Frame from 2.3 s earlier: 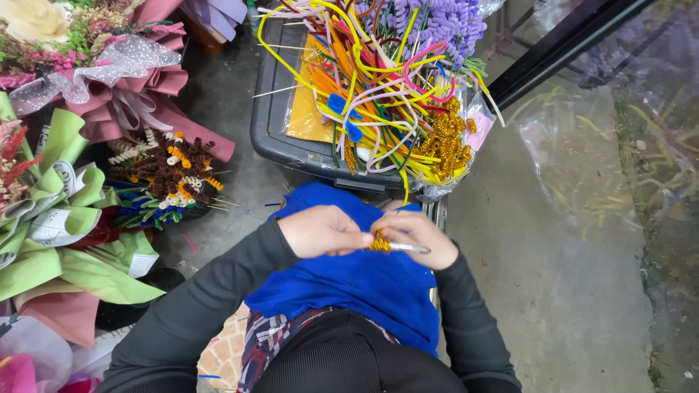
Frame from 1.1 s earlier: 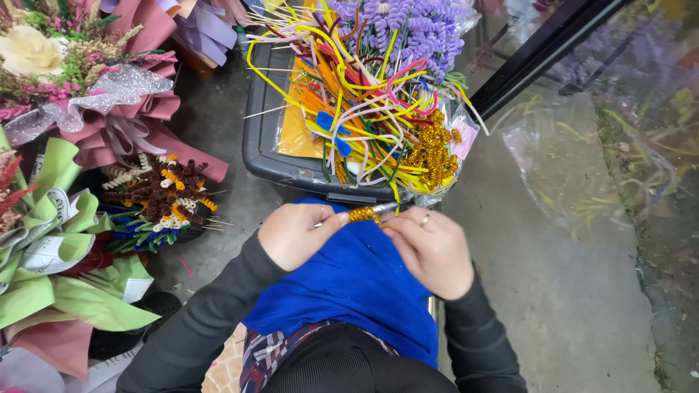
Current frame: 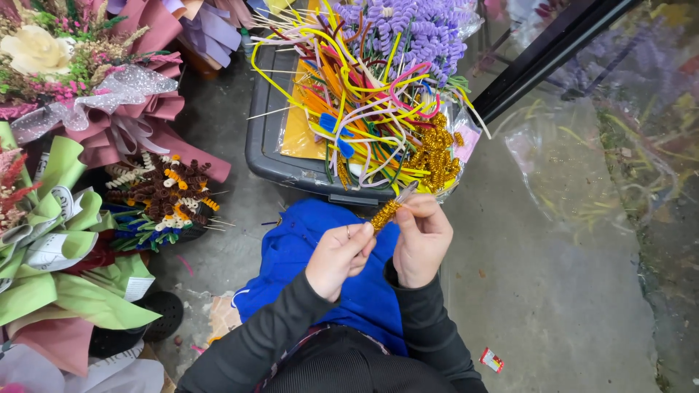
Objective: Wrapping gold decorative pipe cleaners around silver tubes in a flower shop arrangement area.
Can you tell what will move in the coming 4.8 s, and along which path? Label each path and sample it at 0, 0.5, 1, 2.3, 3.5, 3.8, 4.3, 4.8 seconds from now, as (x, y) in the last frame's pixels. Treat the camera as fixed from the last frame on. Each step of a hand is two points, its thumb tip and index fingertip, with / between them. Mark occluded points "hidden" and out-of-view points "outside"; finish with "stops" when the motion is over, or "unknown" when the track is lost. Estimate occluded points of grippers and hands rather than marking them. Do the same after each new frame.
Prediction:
silver pen: (387, 214) (403, 250) (403, 254) (384, 240) (320, 247) (307, 244) (315, 248) (316, 248)
gold pipe cleaner: (384, 215) (403, 249) (387, 264) (379, 243) (457, 132) stops
left hand: (369, 222)/(365, 255) (384, 254)/(374, 287) (377, 258)/(369, 290) (365, 249)/(367, 279) (307, 264)/(323, 268) (308, 255)/(315, 261) (311, 261)/(320, 267) (312, 262)/(320, 269)
right hand: (396, 207)/(400, 215) (423, 238)/(411, 232) (396, 271)/(385, 257) (366, 261)/(366, 232) (461, 150)/(465, 143) (372, 183)/(372, 176) (344, 181)/(353, 178) (360, 194)/(365, 197)

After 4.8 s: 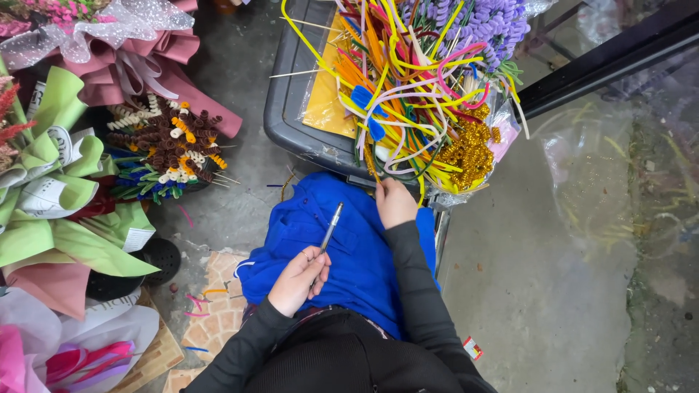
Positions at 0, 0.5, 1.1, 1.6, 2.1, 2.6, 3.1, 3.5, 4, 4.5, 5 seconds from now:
silver pen: (327, 240) (328, 239) (361, 228) (407, 222) (392, 223) (412, 242) (424, 256) (429, 324) (404, 242) (405, 281) (411, 255)
gold pipe cleaner: (370, 162) (405, 191) (445, 293) (439, 266) (412, 263) (402, 254) (411, 265) (416, 291) (398, 260) (468, 237) (423, 268)
left hand: (321, 255)/(328, 263) (332, 256)/(333, 257) (349, 252)/(361, 245) (396, 261)/(411, 253) (390, 245)/(395, 233) (404, 256)/(391, 261) (407, 263)/(394, 276) (413, 321)/(382, 326) (393, 239)/(370, 262) (398, 277)/(367, 293) (402, 252)/(373, 278)
right hand: (378, 186)/(381, 190) (440, 234)/(439, 234) (535, 301)/(533, 291) (434, 274)/(439, 259) (430, 252)/(392, 248) (403, 261)/(393, 268) (405, 267)/(398, 271) (413, 278)/(411, 269) (401, 275)/(394, 271) (414, 267)/(422, 265) (405, 272)/(396, 268)

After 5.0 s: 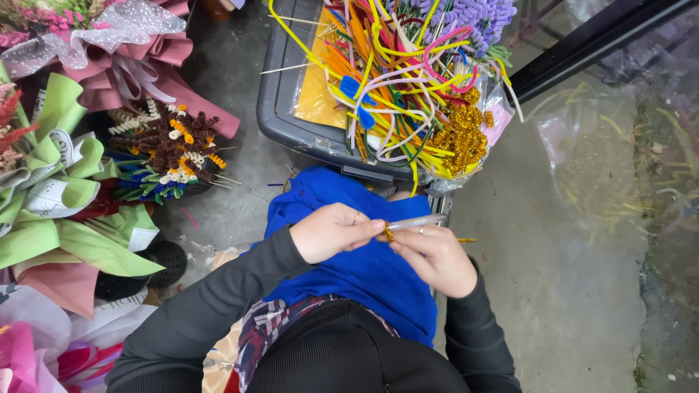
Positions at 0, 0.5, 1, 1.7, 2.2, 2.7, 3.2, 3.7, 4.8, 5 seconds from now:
silver pen: (398, 225) (378, 202) (394, 241) (382, 233) (366, 206) (376, 246) (356, 206) (368, 227) (378, 203) (383, 204)
gold pipe cleaner: (410, 237) (448, 207) (386, 226) (375, 231) (370, 209) (378, 240) (360, 207) (373, 226) (380, 202) (385, 204)
left hand: (389, 222)/(361, 249) (368, 196)/(351, 224) (377, 237)/(344, 256) (365, 231)/(334, 249) (347, 200)/(327, 225) (359, 239)/(331, 257) (337, 203)/(313, 228) (353, 220)/(330, 241) (356, 196)/(335, 227) (362, 202)/(335, 236)
right hand: (393, 243)/(384, 239) (395, 212)/(400, 209) (387, 206)/(379, 216) (382, 217)/(371, 219) (385, 230)/(384, 227) (390, 204)/(387, 201) (375, 232)/(372, 230) (388, 204)/(394, 202) (399, 211)/(401, 204) (401, 206)/(405, 205)

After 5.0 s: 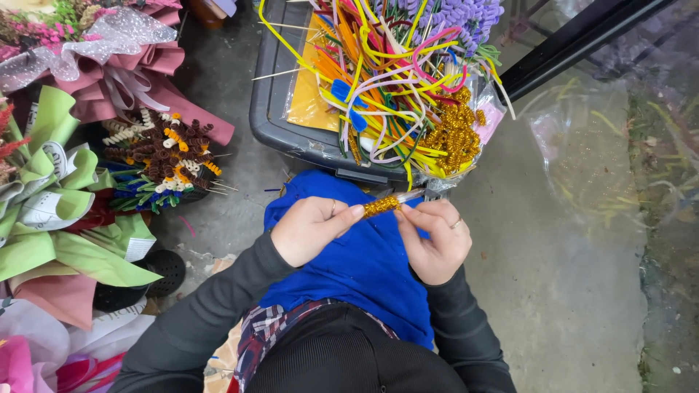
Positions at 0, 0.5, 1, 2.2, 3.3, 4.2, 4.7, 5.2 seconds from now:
silver pen: (379, 206) (400, 220) (426, 269) (400, 246) (400, 255) (399, 213) (377, 237) (332, 225)
gold pipe cleaner: (380, 206) (400, 220) (429, 269) (391, 259) (390, 268) (397, 216) (445, 174) (442, 136)
left hand: (358, 206)/(332, 240) (380, 220)/(361, 261) (404, 262)/(378, 294) (384, 250)/(387, 284) (384, 259)/(386, 288) (381, 218)/(389, 245) (367, 239)/(372, 255) (332, 222)/(336, 229)
right hand: (396, 208)/(400, 207) (424, 212)/(422, 213) (445, 252)/(446, 253) (396, 264)/(385, 251) (393, 276)/(384, 264) (381, 245)/(377, 216) (427, 187)/(424, 178) (438, 147)/(447, 148)

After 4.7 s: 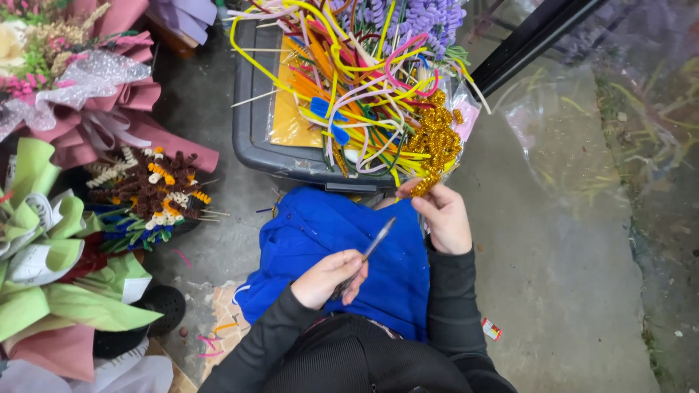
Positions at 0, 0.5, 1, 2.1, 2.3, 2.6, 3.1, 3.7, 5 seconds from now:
silver pen: (367, 253) (323, 244) (323, 244) (325, 236) (324, 226) (343, 218) (380, 219) (401, 238) (382, 230)
gold pipe cleaner: (424, 184) (419, 145) (417, 145) (417, 145) (417, 145) (417, 145) hidden hidden hidden
gold pipe cleaner: hidden hidden hidden (354, 191) (367, 209) (398, 234) (405, 240) (384, 246) (420, 239)
left hand: (358, 256)/(364, 272) (322, 241)/(327, 248) (323, 240)/(329, 248) (326, 243)/(328, 247) (327, 239)/(327, 241) (333, 234)/(346, 229) (377, 250)/(368, 240) (385, 251)/(370, 256) (366, 228)/(346, 255)
right hand: (409, 200)/(405, 190) (417, 155)/(426, 155) (413, 156)/(413, 152) (377, 230)/(370, 227) (387, 256)/(388, 241) (426, 252)/(429, 244) (410, 239)/(391, 246) (381, 251)/(383, 267) (371, 242)/(370, 241)

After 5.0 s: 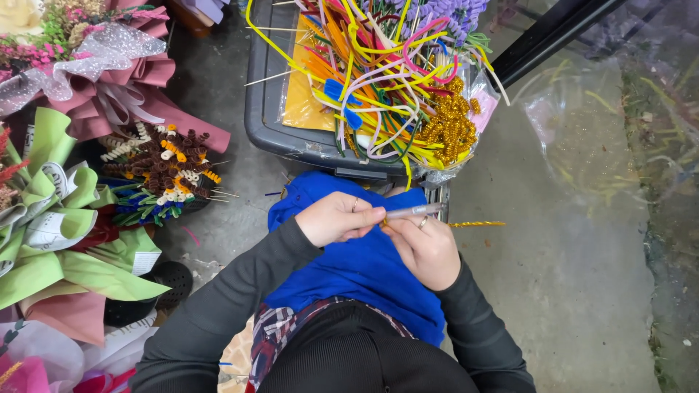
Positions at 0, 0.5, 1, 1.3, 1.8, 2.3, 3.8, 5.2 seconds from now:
silver pen: (398, 214) (387, 220) (400, 225) (380, 218) (397, 233) (386, 213) (370, 184) (370, 227)
gold pipe cleaner: (437, 224) (485, 204) (386, 221) (461, 205) (389, 221) (385, 216) (377, 188) (375, 227)
left hand: (382, 211)/(360, 237) (383, 221)/(362, 233) (382, 220)/(350, 244) (370, 212)/(352, 232) (379, 229)/(350, 251) (369, 208)/(340, 233) (354, 181)/(332, 209) (350, 219)/(325, 244)
right hand: (386, 225)/(385, 224) (398, 213)/(406, 223) (391, 203)/(381, 211) (404, 212)/(402, 213) (393, 202)/(391, 205) (395, 242)/(392, 237) (398, 203)/(398, 199) (383, 207)/(384, 205)

